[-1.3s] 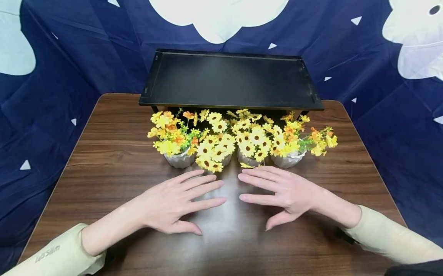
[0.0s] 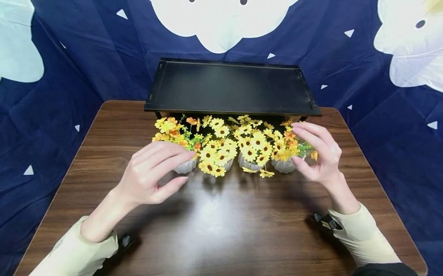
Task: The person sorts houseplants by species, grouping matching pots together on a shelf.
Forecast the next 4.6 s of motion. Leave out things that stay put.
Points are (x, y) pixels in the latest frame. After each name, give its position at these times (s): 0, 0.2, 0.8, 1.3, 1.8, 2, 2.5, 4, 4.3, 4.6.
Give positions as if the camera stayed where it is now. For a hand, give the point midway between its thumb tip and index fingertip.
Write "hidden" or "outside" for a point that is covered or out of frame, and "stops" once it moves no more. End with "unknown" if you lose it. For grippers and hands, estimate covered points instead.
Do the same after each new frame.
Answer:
left hand: (183, 165) (175, 156) (147, 118) (133, 103) (128, 98) (130, 98) (136, 98) (142, 101) stops
right hand: (289, 143) (300, 137) (324, 126) (333, 122) (340, 124) (335, 129) (322, 142) (287, 155) stops

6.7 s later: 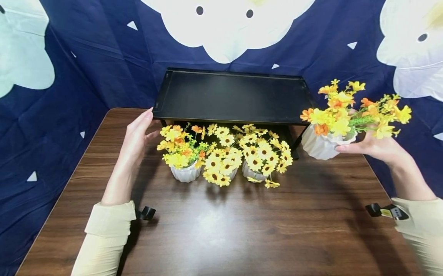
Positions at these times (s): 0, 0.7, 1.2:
white pot with yellow and orange flowers: (335, 130) (325, 110) hidden
right hand: (328, 127) (327, 103) unknown

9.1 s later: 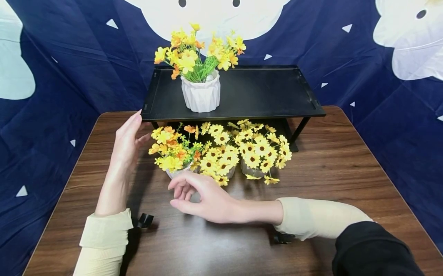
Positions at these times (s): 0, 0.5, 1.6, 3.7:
right hand: (164, 198) (172, 204) (178, 192) (177, 170)

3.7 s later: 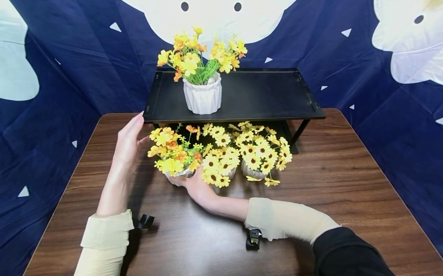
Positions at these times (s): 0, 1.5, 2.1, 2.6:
white pot with yellow and orange flowers: (176, 163) hidden (179, 134) (201, 117)

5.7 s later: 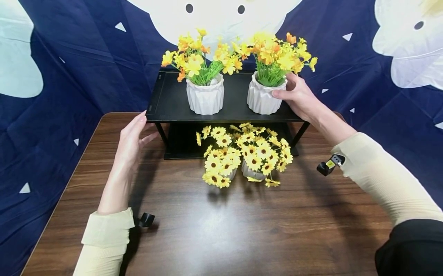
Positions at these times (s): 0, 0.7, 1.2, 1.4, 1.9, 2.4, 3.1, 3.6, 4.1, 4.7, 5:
right hand: (265, 81) (264, 83) (264, 83) (264, 83) (275, 77) (284, 85) (285, 100) (269, 108) (235, 137) (202, 199) (196, 220)

